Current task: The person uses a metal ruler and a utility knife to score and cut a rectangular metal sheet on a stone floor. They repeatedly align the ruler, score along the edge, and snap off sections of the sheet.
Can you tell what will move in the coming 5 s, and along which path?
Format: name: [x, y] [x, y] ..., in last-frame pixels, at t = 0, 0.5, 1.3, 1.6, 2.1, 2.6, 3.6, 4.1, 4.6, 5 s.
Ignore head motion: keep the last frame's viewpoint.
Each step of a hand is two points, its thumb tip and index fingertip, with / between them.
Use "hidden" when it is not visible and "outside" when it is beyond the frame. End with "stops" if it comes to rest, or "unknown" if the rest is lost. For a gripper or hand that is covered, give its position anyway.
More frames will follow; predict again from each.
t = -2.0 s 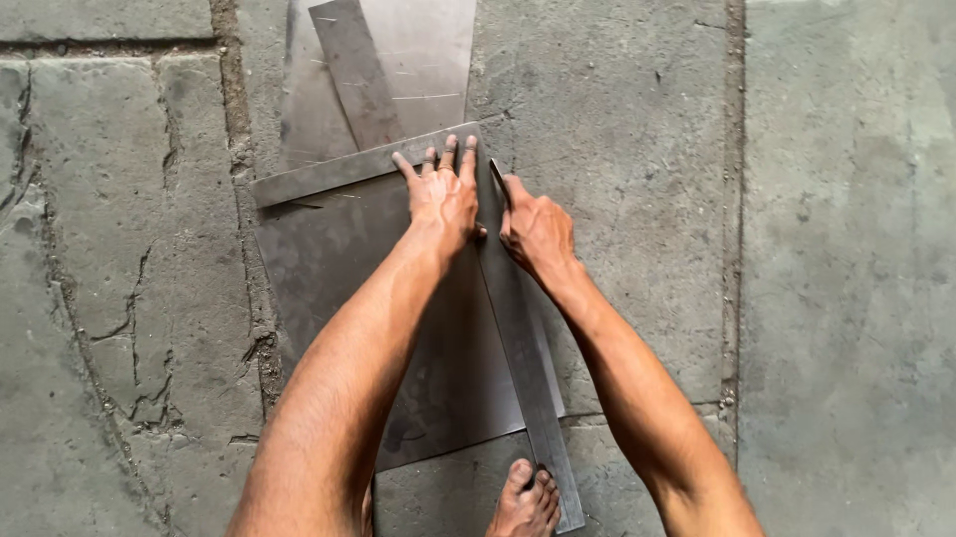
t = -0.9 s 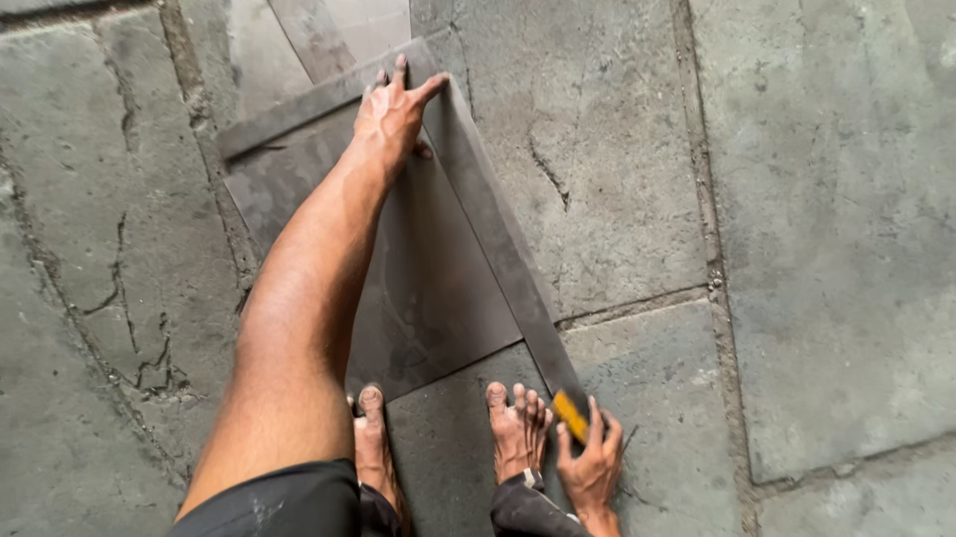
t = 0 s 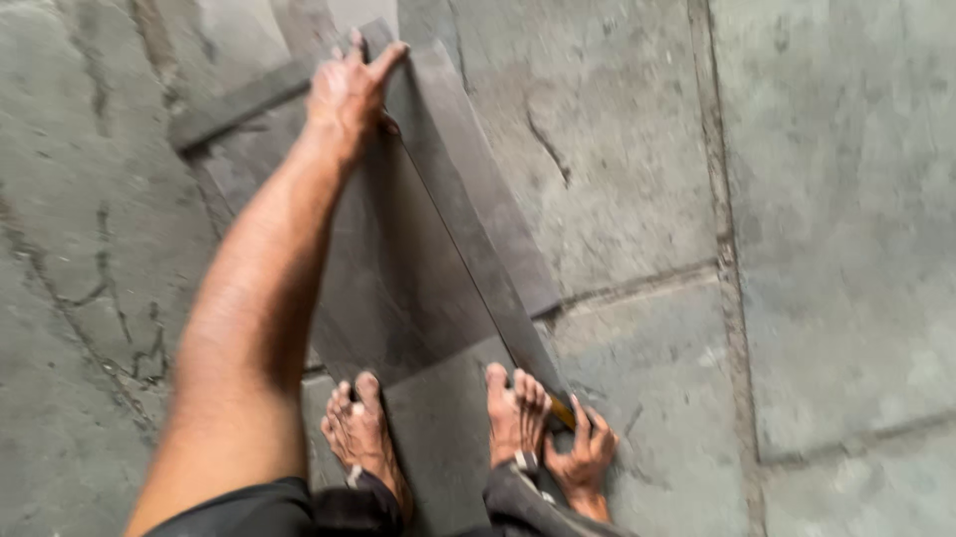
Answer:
L-shaped steel square ruler: [462, 224] [456, 209] [454, 209] [456, 214] [448, 225] [445, 213] [462, 152] [399, 234] [387, 231] [403, 243]
yellow scoring blade: [560, 412] [559, 414] [652, 415] [507, 244] [415, 93] [558, 357] [597, 304] [564, 340] [556, 343] [597, 384]
large dark rectangular metal sheet: [381, 224] [381, 224] [381, 224] [381, 224] [381, 224] [381, 224] [427, 162] [468, 154] stops
left hand: [381, 106]/[395, 36] [384, 109]/[396, 48] [389, 126]/[396, 35] [385, 114]/[378, 28] [374, 97]/[373, 48] [371, 134]/[359, 75] [386, 280]/[372, 279] [318, 222]/[293, 181] [320, 213]/[297, 142] [316, 212]/[290, 133]
right hand: [544, 426]/[573, 396] [542, 426]/[574, 398] [613, 404]/[643, 397] [532, 289]/[527, 254] [449, 140]/[429, 104] [568, 382]/[563, 357] [572, 337]/[600, 306] [548, 371]/[562, 333] [546, 363]/[561, 325] [580, 378]/[609, 349]

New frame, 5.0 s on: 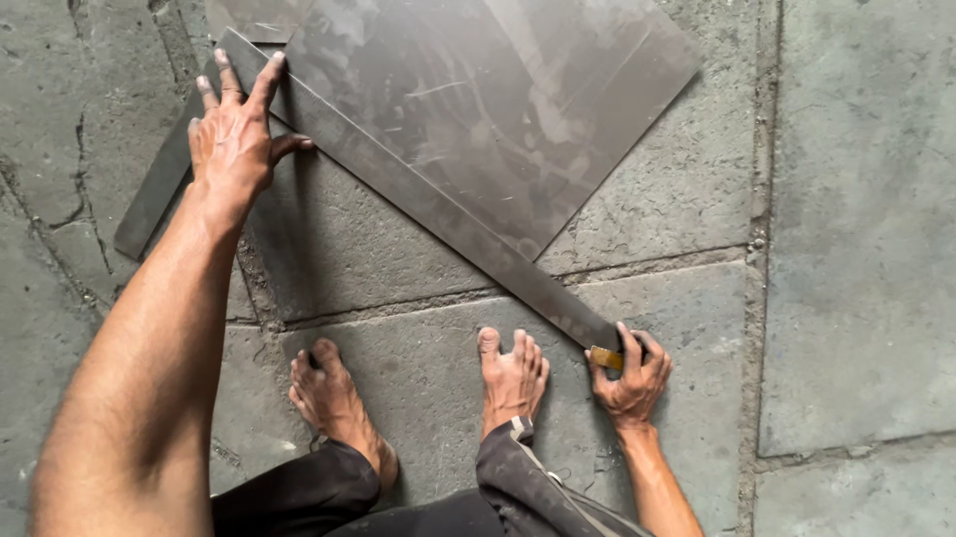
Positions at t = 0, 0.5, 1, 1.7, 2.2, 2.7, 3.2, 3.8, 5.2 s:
L-shaped steel square ruler: [411, 194] [412, 192] [418, 188] [429, 197] [425, 198] [408, 207] [378, 243] [394, 225] [409, 214]
yellow scoring blade: [605, 358] [608, 363] [607, 361] [604, 359] [604, 361] [647, 314] [328, 199] [503, 315] [586, 360]
left hand: [313, 149]/[279, 49] [312, 138]/[272, 37] [316, 130]/[279, 36] [322, 144]/[285, 56] [314, 144]/[277, 58] [310, 161]/[265, 74] [282, 173]/[226, 94] [283, 171]/[238, 80] [254, 126]/[275, 64]
right hand: [589, 349]/[623, 324] [592, 350]/[625, 325] [586, 353]/[623, 327] [590, 357]/[623, 332] [591, 349]/[625, 326] [616, 318]/[642, 288] [366, 218]/[320, 185] [536, 337]/[498, 300] [569, 363]/[597, 336]

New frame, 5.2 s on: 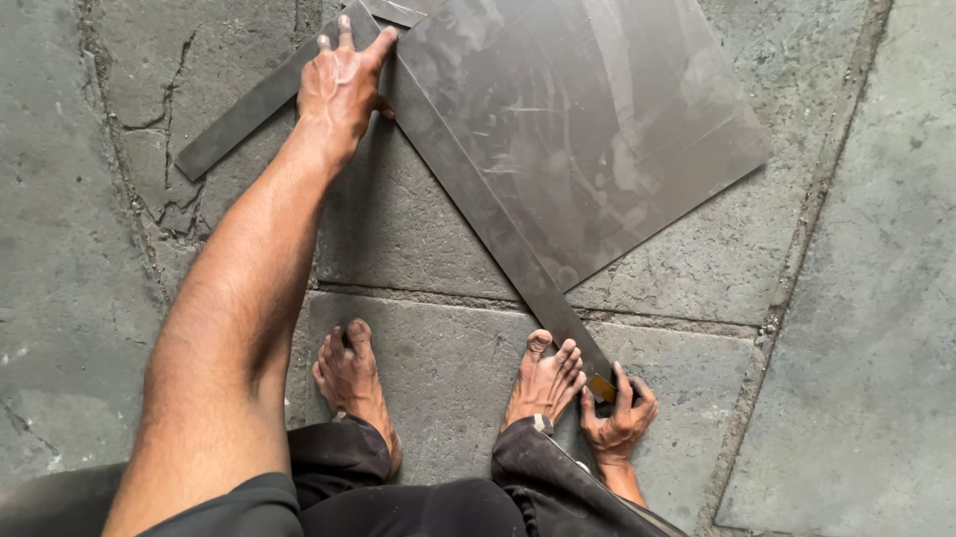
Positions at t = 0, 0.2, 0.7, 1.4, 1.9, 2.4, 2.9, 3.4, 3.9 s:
L-shaped steel square ruler: [474, 206] [474, 198] [469, 197] [457, 206] [455, 220] [463, 206] stops
yellow scoring blade: [602, 388] [604, 388] [608, 388] [506, 238] [393, 88] [604, 358] [599, 392] stops
left hand: [345, 79]/[388, 26] [382, 108]/[380, 30] [384, 119]/[373, 33] [364, 123]/[370, 41] [359, 111]/[351, 42] [368, 112]/[372, 27] [388, 126]/[391, 44] [386, 128]/[387, 47] [355, 98]/[377, 47]
right hand: [583, 388]/[618, 367] [587, 389]/[621, 366] [590, 388]/[625, 367] [546, 283]/[526, 244] [443, 125]/[408, 100] [624, 388]/[612, 350] [583, 398]/[616, 374] stops

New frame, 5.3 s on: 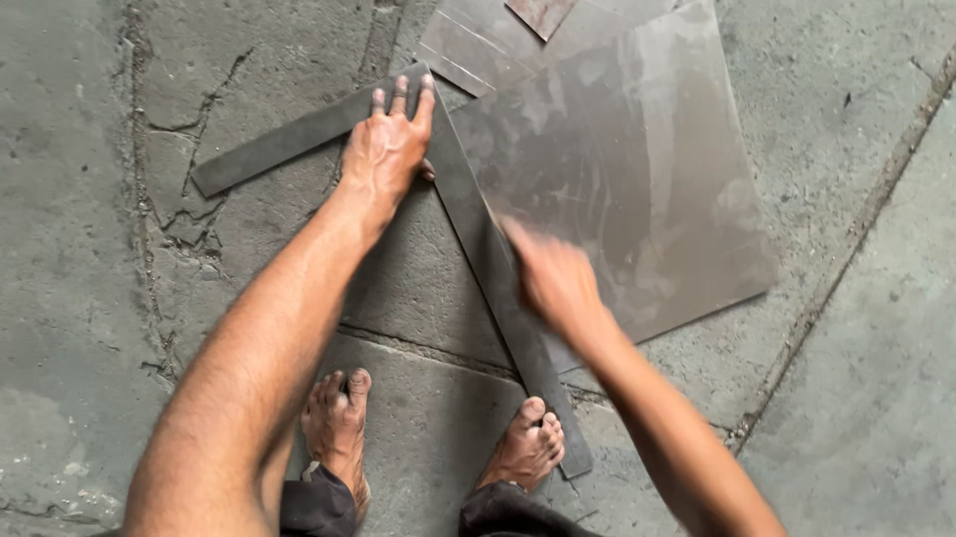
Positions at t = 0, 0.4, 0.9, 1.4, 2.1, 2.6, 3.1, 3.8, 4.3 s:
L-shaped steel square ruler: [487, 261] [484, 241] [485, 256] [452, 199] [423, 167] [264, 133] [134, 75] [536, 247] [534, 200]
yellow scoring blade: [499, 225] [546, 329] [599, 463] [516, 459] [562, 425] [659, 366] [753, 353] [774, 377] [746, 361]
large dark rectangular metal sheet: [615, 186] [615, 186] [615, 186] [615, 186] [615, 186] [616, 194] [607, 236] [523, 307] [523, 307]
left hand: [406, 136]/[429, 69] [423, 149]/[422, 60] [434, 185]/[425, 148] [466, 266]/[466, 270] [475, 285]/[441, 266] [327, 257]/[280, 244] [232, 245]/[181, 228] [472, 271]/[457, 236] [479, 222]/[465, 178]
right hand: [533, 256]/[508, 212] [579, 368]/[556, 322] [603, 480]/[617, 452] [555, 453]/[562, 425] [545, 422]/[570, 393] [638, 351]/[636, 356] [695, 353]/[707, 330] [748, 375]/[741, 360] [738, 365]/[726, 349]

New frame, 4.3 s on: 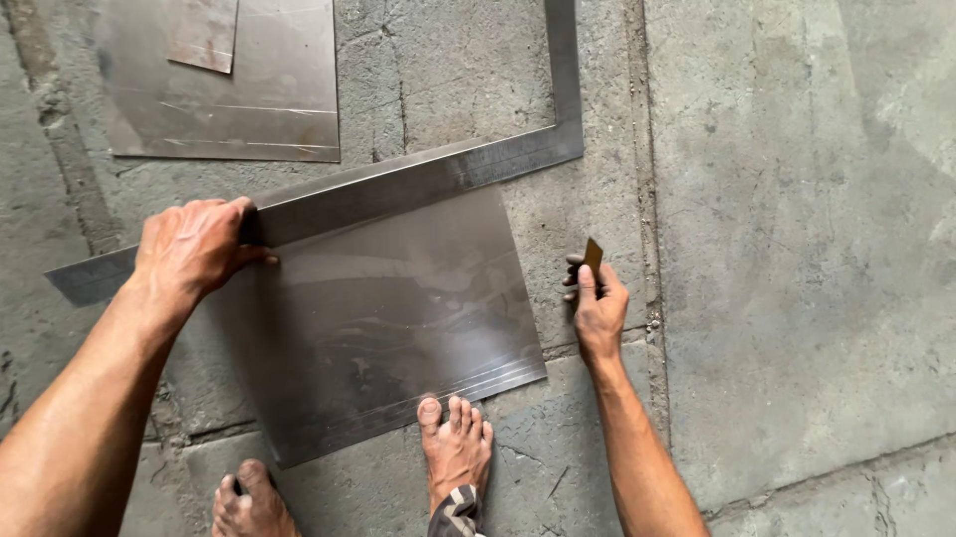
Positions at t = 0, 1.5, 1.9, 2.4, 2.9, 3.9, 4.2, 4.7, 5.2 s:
L-shaped steel square ruler: [341, 207] [342, 220] [348, 217] [347, 212] [351, 204] [354, 212] [353, 210] [243, 227] [248, 231]
yellow scoring blade: [592, 260] [506, 210] [504, 206] [509, 206] [481, 218] [483, 216] [481, 209] [530, 142] [491, 147]
left hand: [274, 258]/[238, 225] [284, 259]/[253, 227] [285, 259]/[255, 222] [289, 254]/[256, 221] [289, 259]/[261, 225] [288, 249]/[260, 215] [289, 250]/[257, 223] [182, 257]/[162, 224] [161, 283]/[127, 252]
right hand: [584, 267]/[573, 256] [496, 208]/[508, 188] [494, 216]/[504, 195] [504, 211]/[512, 192] [471, 234]/[480, 214] [471, 217]/[483, 197] [468, 229]/[479, 215] [519, 142]/[525, 124] [503, 161]/[485, 148]

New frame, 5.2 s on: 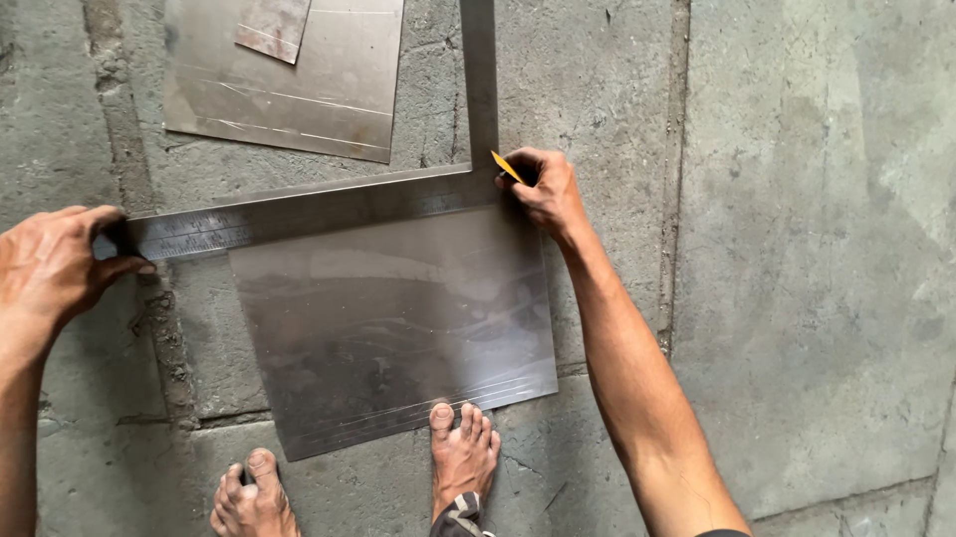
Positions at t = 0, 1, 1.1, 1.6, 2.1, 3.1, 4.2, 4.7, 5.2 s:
L-shaped steel square ruler: [254, 222] [247, 219] [249, 219] [246, 223] [235, 218] [236, 214] stops
yellow scoring blade: [508, 167] [428, 239] [424, 236] [419, 236] [423, 230] [395, 235] [386, 295] [384, 237] [388, 238]
left hand: [154, 266]/[120, 231] [166, 259]/[144, 208] [171, 259]/[149, 207] [168, 259]/[146, 214] [159, 249]/[139, 209] [158, 244]/[148, 213] [155, 234]/[151, 208] [160, 232]/[153, 215] [163, 235]/[153, 212]
right hand: [517, 182]/[502, 168] [423, 243]/[430, 218] [420, 241]/[430, 217] [421, 254]/[428, 247] [413, 231]/[422, 209] [384, 242]/[393, 222] [377, 290]/[391, 270] [380, 244]/[392, 232] [378, 244]/[388, 222]

